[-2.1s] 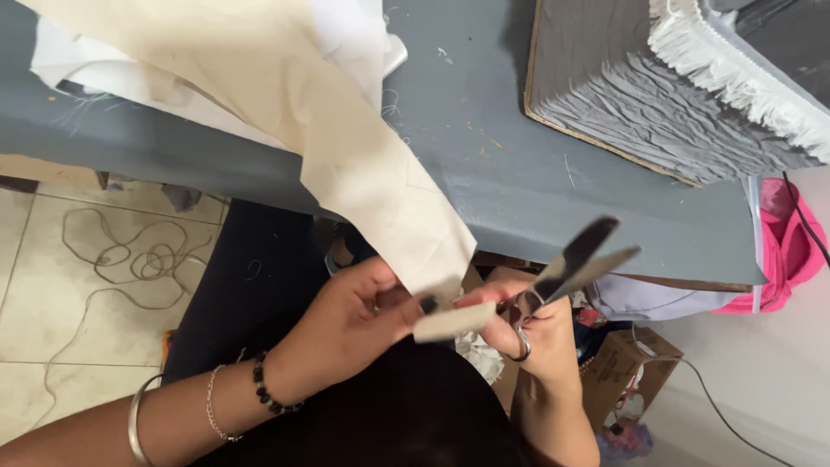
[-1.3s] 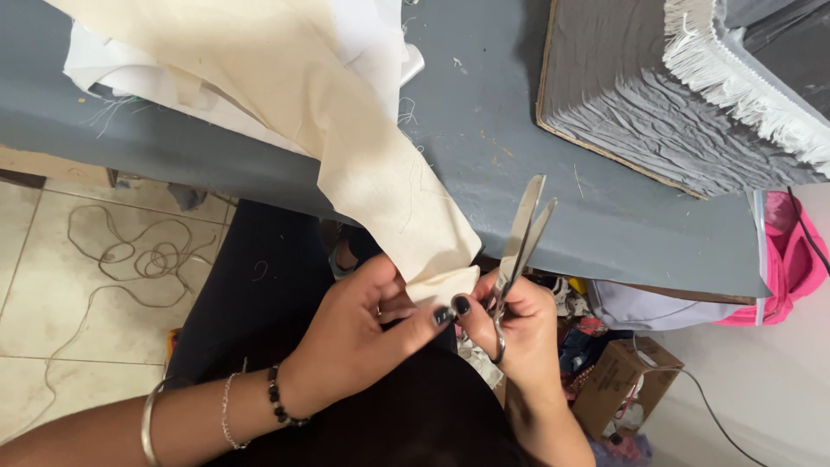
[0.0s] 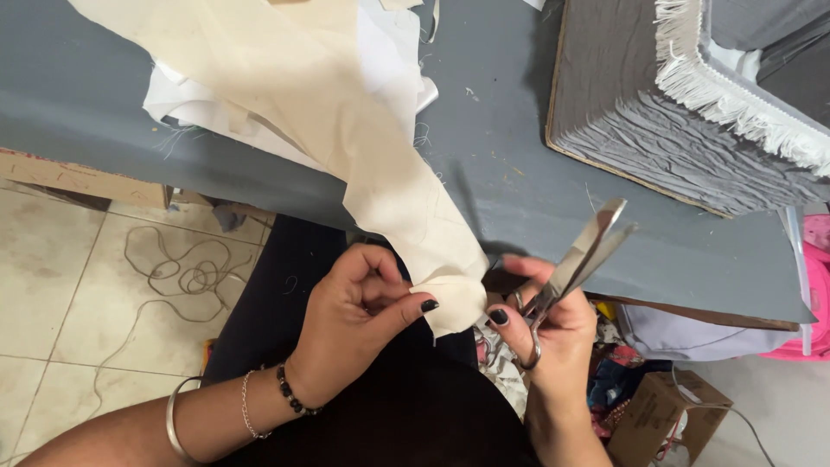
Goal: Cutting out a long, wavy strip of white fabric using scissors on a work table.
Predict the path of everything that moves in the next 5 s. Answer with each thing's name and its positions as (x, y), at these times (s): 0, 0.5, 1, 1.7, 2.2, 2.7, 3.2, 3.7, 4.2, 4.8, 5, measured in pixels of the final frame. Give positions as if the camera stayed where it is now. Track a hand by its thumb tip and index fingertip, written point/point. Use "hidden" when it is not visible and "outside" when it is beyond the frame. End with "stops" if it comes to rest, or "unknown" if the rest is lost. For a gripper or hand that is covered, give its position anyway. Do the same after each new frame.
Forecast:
large silver scissors: (555, 288) (518, 271) (515, 266) (519, 264) (577, 274) (530, 317) (534, 257) (523, 251) (522, 244) (516, 257) (509, 266)
long cream fabric strip: (344, 110) (349, 115) (346, 109) (345, 114) (344, 98) (354, 53) (366, 67) (349, 71) (343, 70) (340, 68) (336, 63)
petal-shaped cream fabric piece: (451, 304) (450, 302) (453, 298) (445, 306) (480, 254) (531, 140) (531, 169) (524, 178) (521, 171) (521, 184) (516, 193)
left hand: (427, 299)/(395, 288) (420, 286)/(430, 301) (431, 307)/(435, 301) (422, 313)/(398, 289) (475, 291)/(513, 261) (528, 179)/(553, 116) (529, 199)/(539, 142) (523, 210)/(524, 156) (516, 209)/(514, 150) (511, 215)/(517, 159) (500, 223)/(518, 167)
right hand: (489, 309)/(505, 270) (465, 300)/(476, 305) (465, 296)/(474, 304) (469, 304)/(490, 323) (522, 302)/(532, 304) (544, 358)/(508, 364) (543, 318)/(486, 312) (514, 304)/(464, 274) (510, 300)/(466, 293) (487, 303)/(480, 311) (477, 310)/(478, 321)

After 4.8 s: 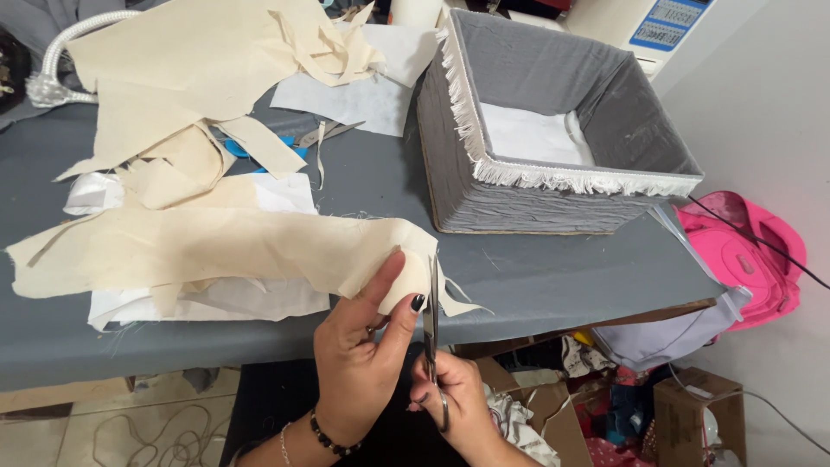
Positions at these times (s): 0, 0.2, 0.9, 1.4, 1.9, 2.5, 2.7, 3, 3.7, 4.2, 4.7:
large silver scissors: (432, 335) (432, 344) (418, 359) (415, 372) (411, 394) (417, 390) (420, 400) (422, 408) (424, 410) (407, 419) (414, 420)
long cream fabric strip: (231, 246) (224, 246) (196, 241) (184, 243) (182, 248) (180, 247) (179, 253) (187, 254) (183, 255) (186, 263) (191, 262)
petal-shaped cream fabric piece: (405, 279) (400, 289) (370, 323) (360, 352) (364, 365) (351, 372) (341, 386) (327, 405) (309, 436) (306, 443) (307, 446)
left hand: (407, 305)/(394, 262) (398, 315)/(391, 271) (371, 351)/(374, 299) (359, 383)/(361, 319) (359, 397)/(367, 333) (346, 398)/(355, 333) (334, 409)/(352, 344) (321, 425)/(344, 357) (303, 414)/(288, 331) (298, 425)/(292, 344) (298, 430)/(295, 355)
right hand: (414, 387)/(423, 394) (412, 395)/(426, 403) (411, 426)/(421, 427) (411, 443)/(424, 429) (411, 458)/(419, 434) (415, 459)/(432, 444) (418, 464)/(438, 451) outside/(452, 456) outside/(452, 454) outside/(439, 458) outside/(454, 457)

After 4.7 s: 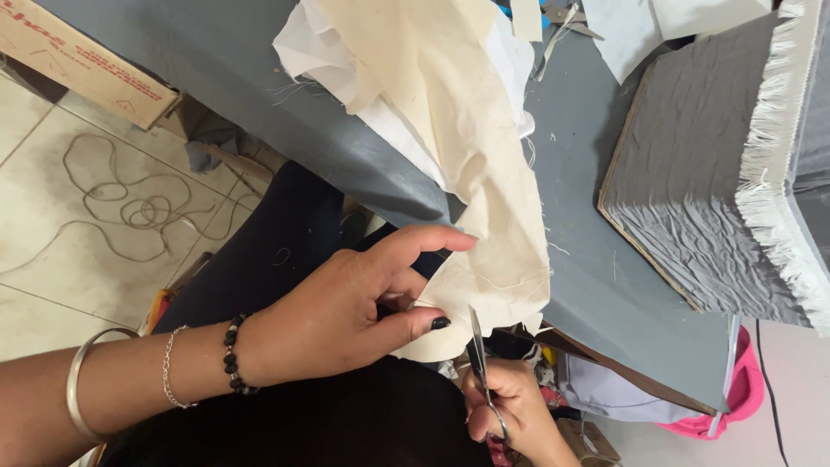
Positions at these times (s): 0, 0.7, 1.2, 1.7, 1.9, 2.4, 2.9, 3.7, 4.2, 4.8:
large silver scissors: (480, 362) (473, 368) (478, 370) (476, 370) (477, 371) (576, 426) (343, 314) (701, 37) (562, 384) (483, 372)
long cream fabric strip: (434, 71) (356, 125) (359, 142) (365, 143) (362, 143) (359, 183) (293, 253) (532, 117) (517, 153) (513, 177)
petal-shaped cream fabric piece: (434, 341) (424, 347) (423, 358) (422, 365) (422, 365) (422, 348) (418, 359) (463, 302) (470, 332) (455, 341)
left hand: (428, 320)/(467, 248) (433, 331)/(452, 272) (434, 341)/(457, 276) (438, 347)/(449, 290) (441, 349)/(444, 290) (436, 332)/(372, 331) (430, 337)/(422, 313) (470, 275)/(468, 264) (475, 318)/(489, 305) (470, 312)/(486, 322)
right hand: (482, 426)/(488, 411) (469, 431)/(504, 410) (472, 427)/(509, 403) (467, 423)/(509, 407) (470, 426)/(512, 406) (545, 458)/(547, 415) (428, 323)/(409, 293) (628, 99)/(653, 97) (498, 338)/(529, 333) (474, 335)/(500, 334)

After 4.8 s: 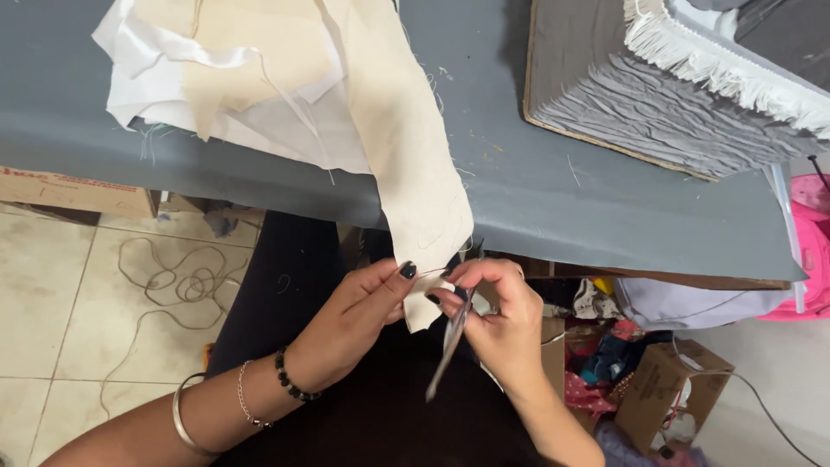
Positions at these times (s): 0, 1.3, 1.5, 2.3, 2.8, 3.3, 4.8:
large silver scissors: (455, 327) (481, 121) (462, 123) (426, 134) (553, 130) (562, 249) (555, 271)
long cream fabric strip: (405, 130) (384, 88) (386, 89) (381, 88) (393, 93) (407, 99) (487, 64)
petal-shaped cream fabric piece: (424, 306) (403, 148) (396, 147) (703, 180) stops
petal-shaped cream fabric piece: hidden (421, 242) (419, 241) (412, 243) (412, 241) (431, 259) (586, 204)
left hand: (412, 274)/(441, 279) (412, 274)/(410, 232) (402, 267)/(396, 221) (404, 282)/(377, 219) (406, 274)/(426, 241) (421, 277)/(449, 242) (570, 232)/(597, 172)
right hand: (437, 294)/(460, 285) (449, 145)/(478, 131) (442, 144)/(474, 132) (411, 150)/(438, 141) (471, 179)/(500, 169) (485, 265)/(506, 253) (553, 310)/(505, 302)

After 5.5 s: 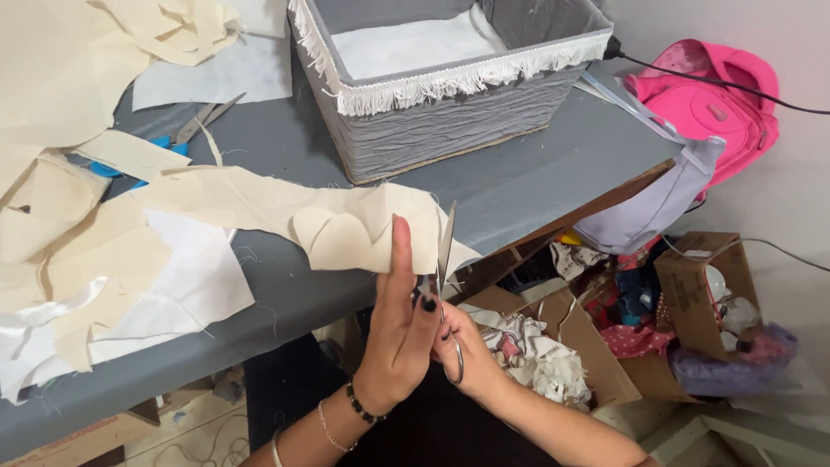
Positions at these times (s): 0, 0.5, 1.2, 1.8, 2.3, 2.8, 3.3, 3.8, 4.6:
large silver scissors: (440, 285) (440, 288) (440, 285) (429, 302) (423, 312) (418, 326) (393, 344) (393, 354) (381, 375)
long cream fabric strip: (266, 201) (264, 204) (266, 202) (254, 200) (242, 203) (232, 204) (222, 228) (213, 236) (205, 255)
petal-shaped cream fabric piece: (412, 244) (411, 249) (410, 247) (392, 260) (385, 262) (357, 281) (325, 329) (310, 343) (288, 383)
left hand: (427, 296)/(400, 225) (433, 304)/(398, 231) (429, 301)/(393, 229) (391, 294)/(372, 245) (382, 291)/(364, 250) (355, 311)/(345, 265) (326, 354)/(327, 304) (305, 368)/(306, 311) (276, 411)/(299, 396)
right hand: (442, 327)/(416, 333) (445, 329)/(419, 335) (438, 328)/(428, 351) (424, 355)/(429, 366) (415, 367)/(423, 379) (402, 377)/(420, 393) (393, 413)/(413, 402) (390, 420)/(416, 410) (390, 445)/(415, 425)

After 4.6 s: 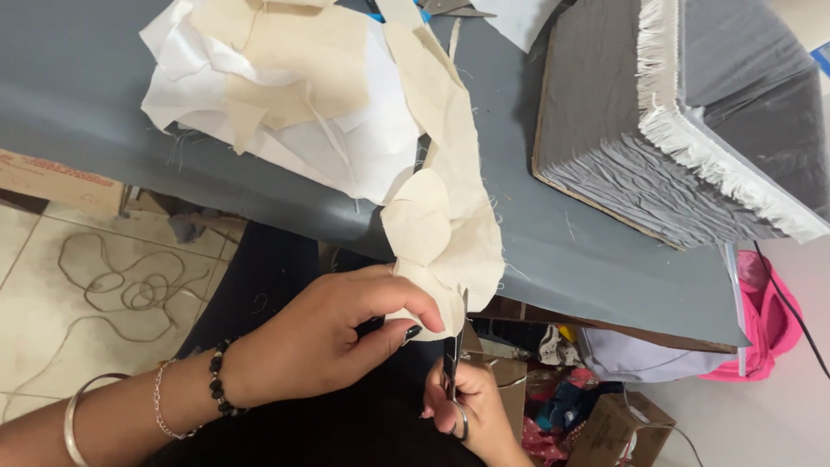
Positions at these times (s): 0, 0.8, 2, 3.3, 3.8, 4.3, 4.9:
large silver scissors: (454, 349) (457, 358) (444, 364) (448, 382) (578, 434) (426, 312) (493, 338)
long cream fabric strip: (454, 143) (447, 142) (434, 176) (472, 210) (477, 211) (479, 204) (491, 228)
petal-shaped cream fabric piece: (432, 309) (406, 318) (381, 359) (432, 292) (435, 292) (433, 322) (430, 322)
left hand: (403, 325)/(436, 329) (382, 328)/(426, 317) (349, 359)/(402, 354) (413, 293)/(440, 291) (409, 303)/(398, 285) (412, 307)/(408, 269) (413, 311)/(417, 285)
right hand: (451, 420)/(442, 409) (449, 418)/(457, 420) (426, 424)/(460, 413) (451, 439)/(466, 434) (540, 437)/(541, 418) (495, 256)/(467, 253) (470, 342)/(477, 323)

